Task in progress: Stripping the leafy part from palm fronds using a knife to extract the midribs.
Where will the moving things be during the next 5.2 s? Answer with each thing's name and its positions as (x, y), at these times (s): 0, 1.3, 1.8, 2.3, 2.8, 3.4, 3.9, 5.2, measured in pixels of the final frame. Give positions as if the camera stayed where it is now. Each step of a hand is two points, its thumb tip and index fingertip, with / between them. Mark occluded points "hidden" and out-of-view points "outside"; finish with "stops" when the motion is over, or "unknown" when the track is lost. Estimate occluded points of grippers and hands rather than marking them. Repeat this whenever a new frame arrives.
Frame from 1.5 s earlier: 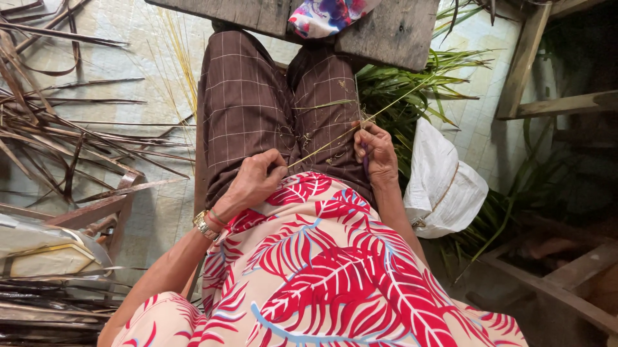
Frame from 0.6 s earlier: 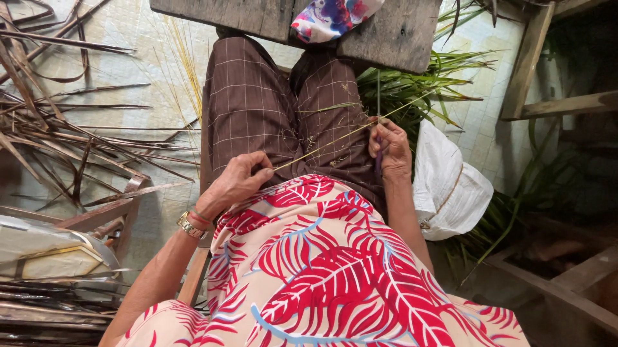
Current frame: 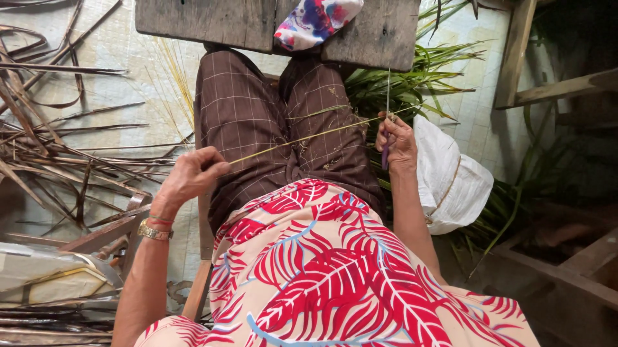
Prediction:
purple-handled knife: (387, 120) (366, 133) (370, 122) (359, 132) (358, 126) (357, 126) (360, 132) (356, 127)
thin yellow palm midrib: (299, 141) (278, 109) (267, 137) (273, 171) (266, 177) (271, 185) (281, 174) (255, 200)
left hand: (229, 168)/(226, 170) (318, 103)/(310, 101) (355, 148)/(359, 139) (349, 129)/(349, 132) (344, 133)/(344, 135) (310, 162)/(315, 168) (333, 133)/(336, 136) (311, 166)/(313, 168)
right hand: (383, 118)/(380, 113) (364, 141)/(361, 125) (369, 127)/(363, 119) (358, 133)/(354, 122) (356, 129)/(356, 124) (354, 128)/(350, 124) (357, 136)/(353, 125) (354, 131)/(351, 128)

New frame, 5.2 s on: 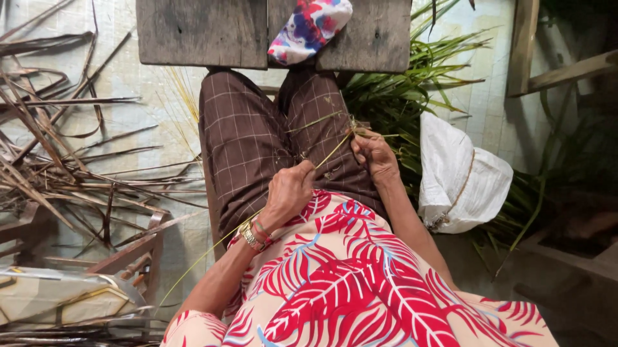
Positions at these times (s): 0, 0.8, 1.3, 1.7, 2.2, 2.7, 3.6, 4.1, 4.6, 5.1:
purple-handled knife: (355, 131) (348, 139) (401, 130) (352, 138) (352, 136) (354, 133) (347, 140) (350, 136) (356, 131) (372, 133)
thin yellow palm midrib: (261, 211) (260, 203) (244, 189) (268, 195) (265, 189) (247, 205) (273, 202) (270, 210) (263, 221) (263, 205)
left hand: (312, 174)/(314, 176) (300, 176)/(303, 177) (289, 156)/(289, 159) (338, 141)/(340, 142) (331, 155)/(332, 154) (306, 178)/(310, 177) (333, 147)/(335, 146) (334, 151)/(334, 153) (313, 175)/(316, 179) (302, 169)/(303, 171)
right hand: (354, 135)/(350, 133) (349, 146)/(348, 139) (398, 129)/(399, 124) (352, 142)/(351, 132) (351, 141)/(350, 136) (354, 138)/(353, 135) (348, 146)/(345, 135) (350, 142)/(346, 135) (354, 135)/(353, 131) (367, 135)/(366, 132)

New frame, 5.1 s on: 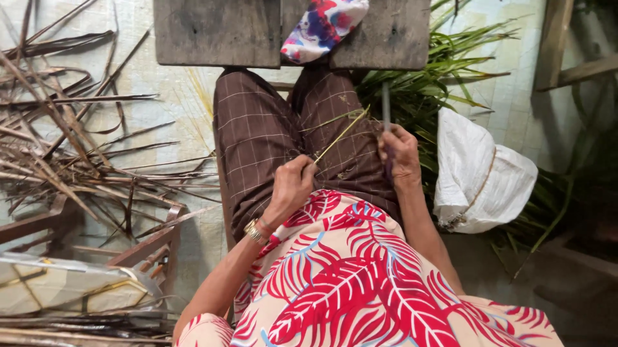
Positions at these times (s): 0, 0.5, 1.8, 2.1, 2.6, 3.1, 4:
purple-handled knife: (387, 130) (367, 134) (387, 129) (390, 135) (387, 136) (390, 145) hidden
thin yellow palm midrib: (275, 202) (288, 203) (262, 214) (238, 147) (134, 158) (187, 141) hidden
left hand: (314, 167)/(316, 169) (346, 152)/(348, 153) (292, 184)/(294, 184) (237, 149)/(237, 150) (133, 147)/(140, 137) (179, 161)/(180, 152) (268, 121)/(254, 60)
right hand: (383, 132)/(381, 129) (366, 141)/(362, 134) (383, 134)/(384, 128) (387, 138)/(388, 131) (384, 139)/(386, 133) (383, 147)/(382, 142) (395, 138)/(396, 138)

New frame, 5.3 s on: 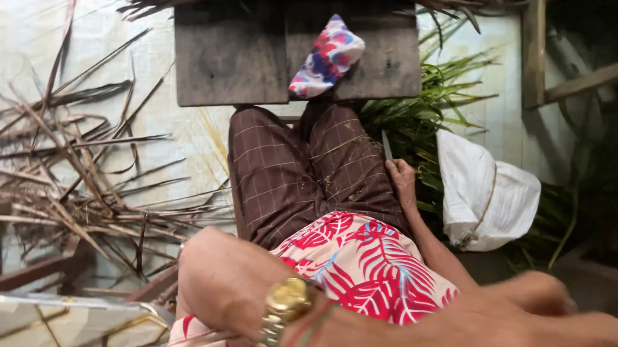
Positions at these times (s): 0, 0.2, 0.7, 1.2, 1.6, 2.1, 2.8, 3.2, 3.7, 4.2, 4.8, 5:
purple-handled knife: (389, 154) (389, 157) (394, 187) (394, 212) (409, 211) (398, 211) (399, 209) (403, 206) (418, 172) (416, 162) (458, 149) (458, 150)
green palm leaflet: hidden hidden hidden hidden hidden hidden hidden hidden (451, 188) (445, 181) (512, 121) (522, 113)
right hand: (388, 159)/(387, 162) (388, 162)/(385, 168) (391, 181)/(389, 183) (389, 212)/(393, 208) (401, 212)/(400, 212) (391, 203)/(391, 206) (399, 196)/(395, 198) (400, 196)/(397, 198) (403, 172)/(404, 179) (401, 165)/(396, 169) (443, 140)/(434, 131) (442, 142)/(437, 132)

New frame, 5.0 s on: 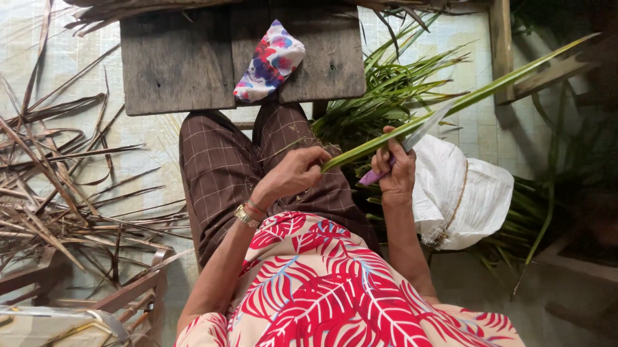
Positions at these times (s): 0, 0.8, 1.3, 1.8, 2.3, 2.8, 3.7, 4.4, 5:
purple-handled knife: (406, 145) (380, 164) (383, 172) (380, 174) (379, 168) (372, 156) (368, 133) (387, 124) (394, 124)
green palm leaflet: (454, 105) (410, 74) (406, 84) (401, 90) (388, 92) (381, 89) (384, 113) (351, 133) (342, 141)
left hand: (320, 167)/(332, 165) (338, 144)/(338, 146) (348, 143)/(346, 145) (345, 147)/(344, 150) (342, 148)/(340, 150) (343, 147)/(340, 149) (332, 153)/(331, 148) (293, 171)/(289, 170) (288, 176)/(286, 174)
right hand: (389, 137)/(385, 128) (378, 171)/(384, 156) (378, 174)/(383, 165) (375, 175)/(380, 167) (374, 170)/(378, 165) (368, 160)/(368, 149) (364, 136)/(367, 126) (382, 125)/(388, 117) (388, 126)/(394, 119)

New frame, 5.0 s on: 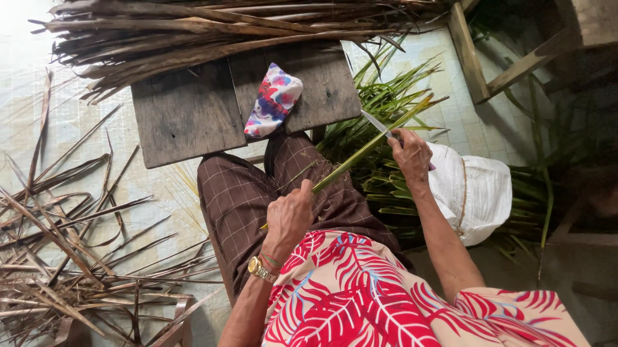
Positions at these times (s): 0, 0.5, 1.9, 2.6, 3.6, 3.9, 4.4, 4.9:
purple-handled knife: (393, 137) (446, 136) hidden (376, 168) (349, 176) (347, 181) stops
green palm leaflet: (352, 159) (349, 155) outside (379, 90) (385, 129) (378, 132) (378, 134) (374, 130)
left hand: (308, 200)/(306, 198) (277, 198)/(271, 201) (364, 170)/(367, 169) (341, 166)/(344, 171) (339, 175)/(340, 180) stops
right hand: (388, 139)/(392, 132) (443, 141)/(449, 139) (376, 147)/(391, 156) (372, 171)/(369, 170) (347, 177)/(346, 174) (345, 185)/(342, 173) stops

